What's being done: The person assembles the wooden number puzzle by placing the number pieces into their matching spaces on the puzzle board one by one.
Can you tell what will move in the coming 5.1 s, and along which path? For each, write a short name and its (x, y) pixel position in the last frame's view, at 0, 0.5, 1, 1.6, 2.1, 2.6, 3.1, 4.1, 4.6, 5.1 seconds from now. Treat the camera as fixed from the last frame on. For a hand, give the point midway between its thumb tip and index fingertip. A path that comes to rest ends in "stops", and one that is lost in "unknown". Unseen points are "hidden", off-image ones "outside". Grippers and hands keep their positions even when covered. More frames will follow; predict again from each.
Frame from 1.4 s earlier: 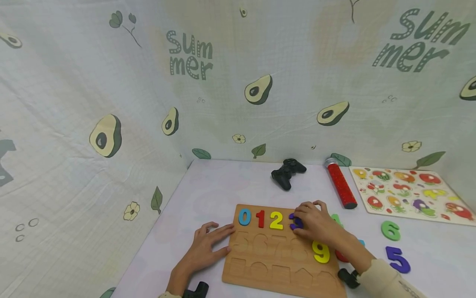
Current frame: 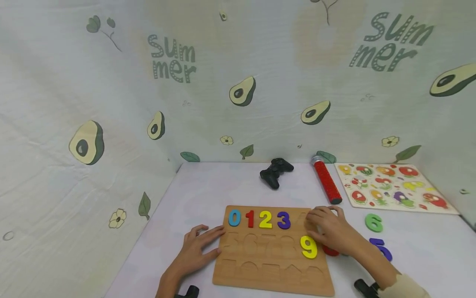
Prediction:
green number 4 piece: (321, 217) (321, 217) (324, 220) (323, 219) (324, 220) (322, 219) (318, 219) (311, 220) (308, 220) (305, 220)
right hand: (309, 231) (321, 229) (324, 226) (325, 225) (326, 226) (325, 225) (321, 225) (314, 226) (310, 226) (308, 226)

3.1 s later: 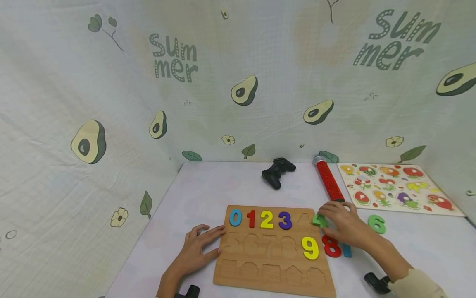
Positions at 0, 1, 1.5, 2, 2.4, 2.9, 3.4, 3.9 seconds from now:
green number 4 piece: (320, 220) (313, 221) (310, 221) (307, 220) stops
right hand: (322, 226) (315, 227) (312, 227) (309, 227) stops

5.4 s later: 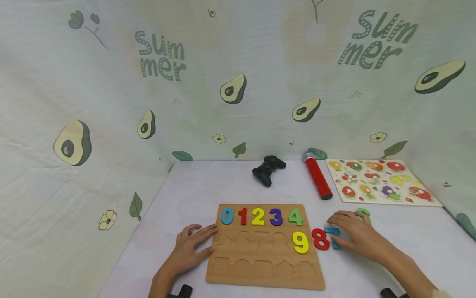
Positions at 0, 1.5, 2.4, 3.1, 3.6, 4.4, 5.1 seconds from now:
purple number 5 piece: hidden (370, 243) (365, 241) (353, 239) (345, 238) (334, 237) (324, 237)
right hand: (333, 236) (364, 246) (367, 249) unknown

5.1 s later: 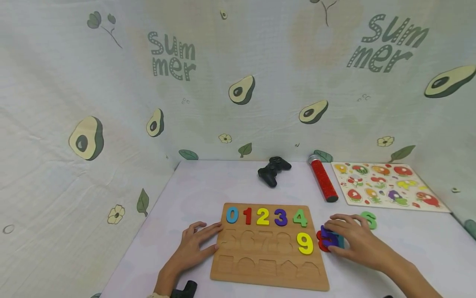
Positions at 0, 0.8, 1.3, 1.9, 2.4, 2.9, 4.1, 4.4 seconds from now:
purple number 5 piece: (329, 238) (314, 238) (305, 237) (296, 238) (287, 237) (277, 236) (254, 235) (248, 235)
right hand: (329, 243) (313, 243) (305, 243) (293, 243) (285, 244) (275, 241) (251, 240) (244, 240)

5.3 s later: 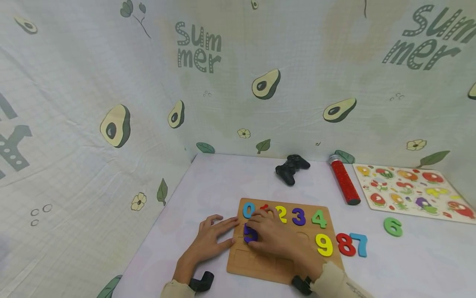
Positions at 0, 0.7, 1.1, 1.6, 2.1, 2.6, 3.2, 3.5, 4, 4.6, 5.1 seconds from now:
right hand: (247, 238) (244, 238) (243, 239) (253, 237) (276, 236) (300, 236) (330, 235) (343, 234) (362, 235) (376, 235) (387, 232)

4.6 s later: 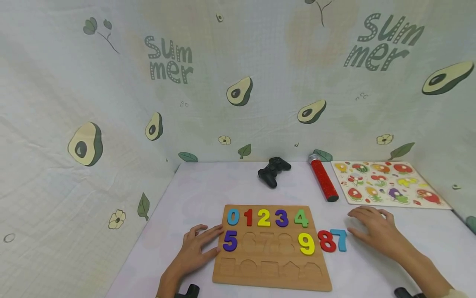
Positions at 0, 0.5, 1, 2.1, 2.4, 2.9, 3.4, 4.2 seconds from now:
green number 6 piece: (368, 219) (368, 219) (369, 219) (368, 218) (364, 219) (357, 221) (351, 223) (339, 227)
right hand: (354, 228) (363, 225) (372, 224) (376, 223) (371, 224) (364, 227) (356, 231) (343, 235)

